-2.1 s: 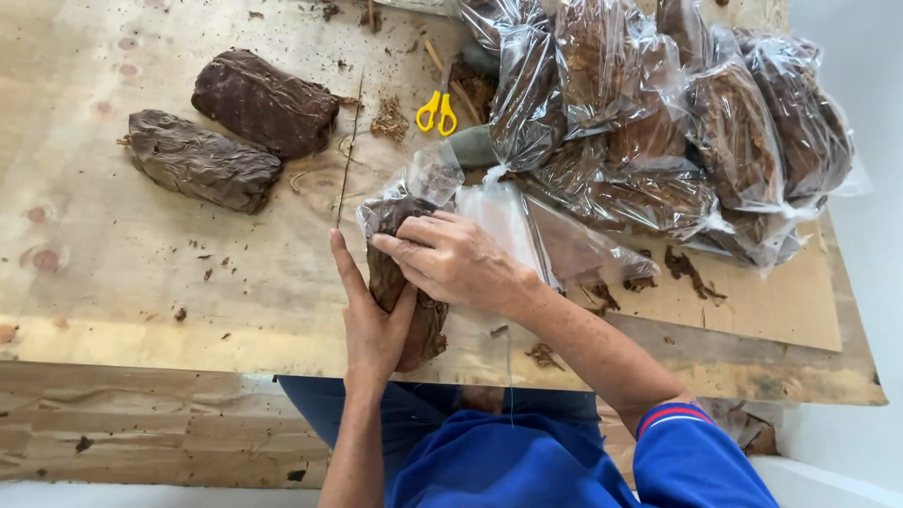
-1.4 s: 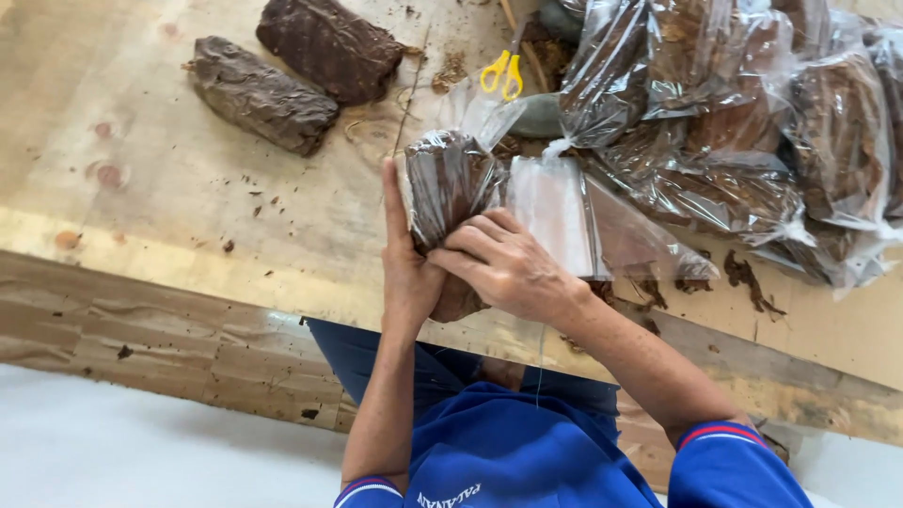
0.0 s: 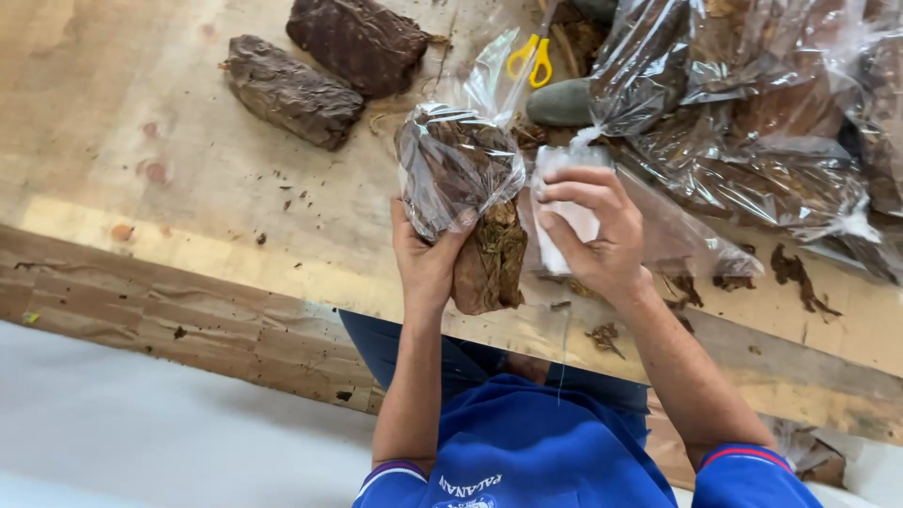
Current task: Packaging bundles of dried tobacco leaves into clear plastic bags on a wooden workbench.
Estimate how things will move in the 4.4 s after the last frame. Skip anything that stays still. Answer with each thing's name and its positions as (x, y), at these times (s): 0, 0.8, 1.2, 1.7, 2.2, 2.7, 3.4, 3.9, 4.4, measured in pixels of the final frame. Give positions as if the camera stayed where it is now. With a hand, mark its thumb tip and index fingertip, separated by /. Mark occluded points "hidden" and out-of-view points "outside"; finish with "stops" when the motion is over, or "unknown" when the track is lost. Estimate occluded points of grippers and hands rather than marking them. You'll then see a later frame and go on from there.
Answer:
brown dried tobacco leaf bundle: (466, 212) (475, 231) (509, 227) (531, 232) (515, 195) (470, 252) (499, 214) (539, 218) (571, 229)
clear plastic bag: (460, 155) (480, 179) (507, 180) (524, 192) (508, 184) (470, 241) (498, 236) (553, 243) (579, 222)
left hand: (480, 215)/(436, 188) (464, 220)/(428, 204) (503, 239)/(471, 215) (487, 251)/(492, 247) (497, 297)/(489, 296) (433, 271)/(428, 271) (437, 203)/(427, 172) (530, 228)/(532, 189) (559, 245)/(536, 202)
right hand: (536, 209)/(543, 188) (517, 255)/(515, 253) (508, 247)/(524, 213) (537, 236)/(555, 222) (538, 198)/(551, 198) (495, 223)/(499, 227) (532, 194)/(561, 202) (569, 161)/(594, 183) (604, 146)/(604, 146)

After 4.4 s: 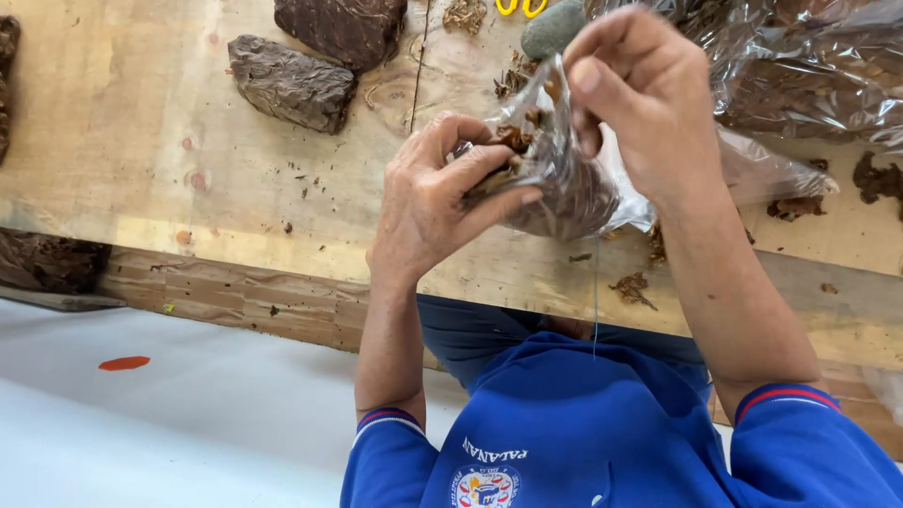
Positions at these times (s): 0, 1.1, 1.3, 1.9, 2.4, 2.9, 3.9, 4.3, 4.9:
brown dried tobacco leaf bundle: (547, 181) (602, 228) (536, 171) (513, 167) (534, 161) (618, 230) (547, 331) (571, 204) (544, 190)
clear plastic bag: (556, 172) (608, 215) (550, 166) (514, 163) (538, 158) (622, 227) (545, 308) (571, 184) (549, 173)
left hand: (538, 201)/(509, 157) (526, 177)/(542, 168) (452, 138)/(446, 192) (439, 146)/(436, 165) (460, 124)/(445, 142) (566, 191)/(529, 153) (582, 258)/(560, 238) (508, 126)/outside (545, 60)/(543, 70)
right hand: (565, 81)/(575, 78) (549, 104)/(558, 97) unknown

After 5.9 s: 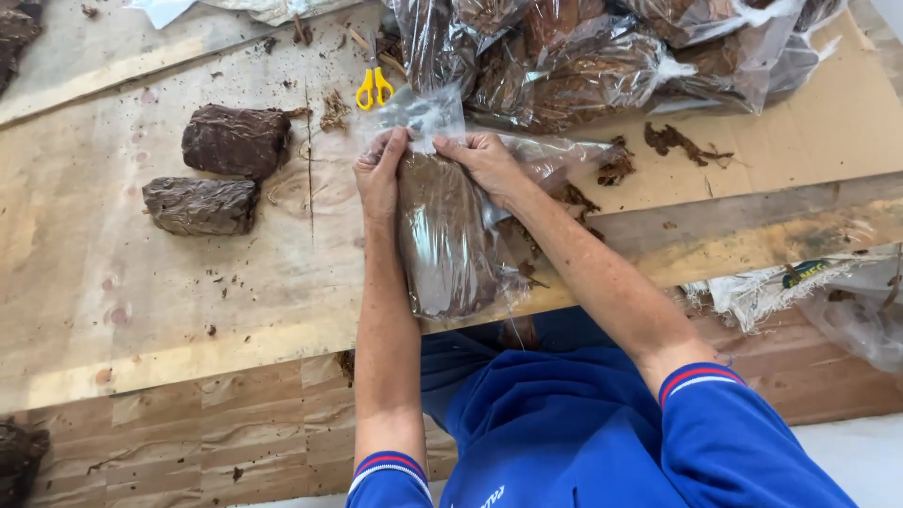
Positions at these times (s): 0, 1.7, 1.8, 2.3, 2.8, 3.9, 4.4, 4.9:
brown dried tobacco leaf bundle: (443, 234) (393, 198) (377, 208) (373, 185) (364, 187) outside (393, 118) (352, 177)
clear plastic bag: (442, 217) (393, 187) (376, 196) (373, 173) (365, 177) outside (388, 121) (353, 160)
left hand: (404, 133)/(410, 135) (386, 70)/(360, 102) (384, 75)/(372, 82) (369, 97)/(332, 77) (348, 11)/(337, 10) (219, 95)/(243, 96) (331, 99)/(341, 91) (345, 92)/(321, 72)
right hand: (433, 142)/(435, 153) (395, 160)/(385, 103) (378, 168)/(350, 119) (344, 159)/(340, 150) (326, 191)/(321, 169) (295, 5)/outside (394, 154)/(353, 113) (364, 94)/(358, 90)

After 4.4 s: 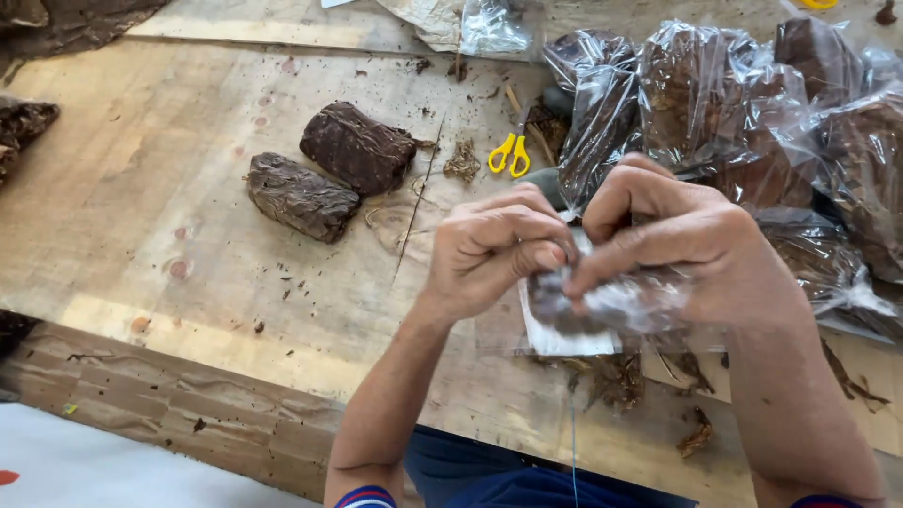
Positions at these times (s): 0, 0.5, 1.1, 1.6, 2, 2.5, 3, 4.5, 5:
brown dried tobacco leaf bundle: (621, 299) (514, 292) (511, 291) (508, 272) (515, 295) (504, 291) (492, 286) (766, 130) (766, 130)
clear plastic bag: (614, 299) (522, 276) (525, 258) (519, 253) (518, 279) (504, 281) (488, 274) (764, 135) (764, 135)
left hand: (566, 255)/(574, 244) (551, 218)/(539, 192) (546, 225)/(537, 214) (523, 225)/(524, 215) (537, 235)/(534, 209) (498, 213)/(495, 211) (404, 193)/(401, 193) (518, 297)/(521, 278) (498, 262)/(488, 251)
right hand: (594, 321)/(578, 272) (558, 214)/(553, 208) (554, 215)/(547, 198) (545, 224)/(542, 213) (552, 212)/(542, 210) (508, 230)/(495, 196) (491, 303)/(501, 169) unknown

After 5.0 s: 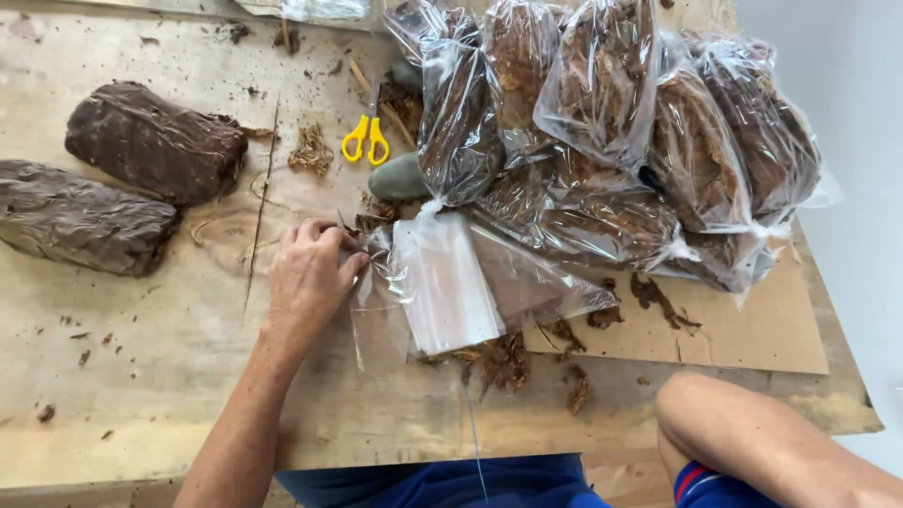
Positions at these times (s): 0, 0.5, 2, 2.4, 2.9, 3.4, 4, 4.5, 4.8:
clear plastic bag: (388, 289) (365, 264) (488, 225) (473, 227) (440, 254) (419, 241) (402, 245) (410, 246) (394, 249)
left hand: (362, 260)/(348, 249) (337, 190)/(313, 157) (327, 201)/(319, 196) (377, 228)/(389, 225) (341, 215)/(345, 215) (317, 208)/(322, 195) (287, 173)/(307, 194) (305, 183)/(311, 191) (275, 173)/(305, 187)

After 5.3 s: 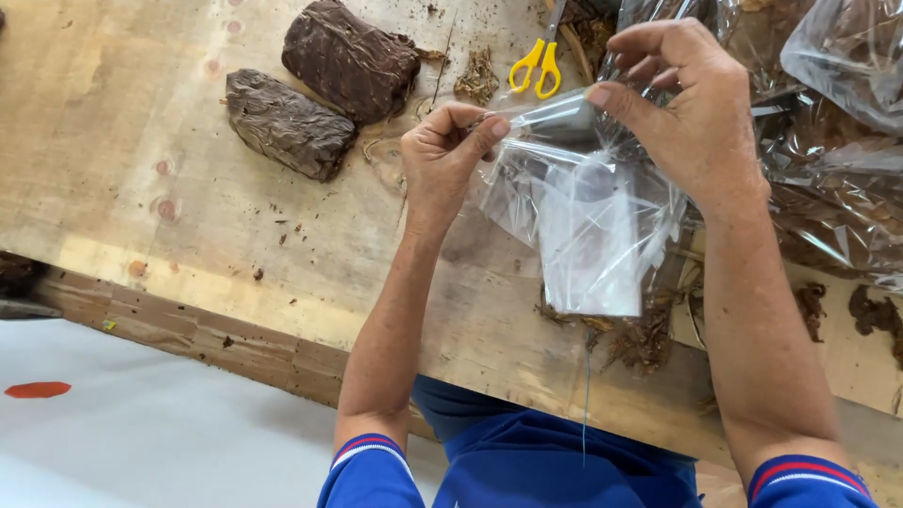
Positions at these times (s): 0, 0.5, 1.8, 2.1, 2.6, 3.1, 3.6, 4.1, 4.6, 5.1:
clear plastic bag: (581, 190) (606, 227) (582, 210) (598, 217) (582, 239) (568, 225) (579, 232) (518, 202) (474, 187) (535, 172)
left hand: (503, 123)/(491, 124) (555, 174)/(546, 137) (494, 119)/(493, 125) (494, 129)/(492, 120) (540, 183)/(517, 161) (514, 159)/(506, 143) (506, 206)/(517, 147) (438, 114)/(441, 104) (535, 160)/(493, 140) (489, 129)/(478, 136)
right hand: (586, 90)/(614, 43) (558, 143)/(567, 131) (561, 129)/(579, 125) (562, 126)/(562, 122) (526, 194)/(529, 168) (544, 142)/(542, 138) (548, 147)/(570, 130) (573, 127)/(586, 118) (534, 122)/(537, 133) (590, 70)/(580, 107)

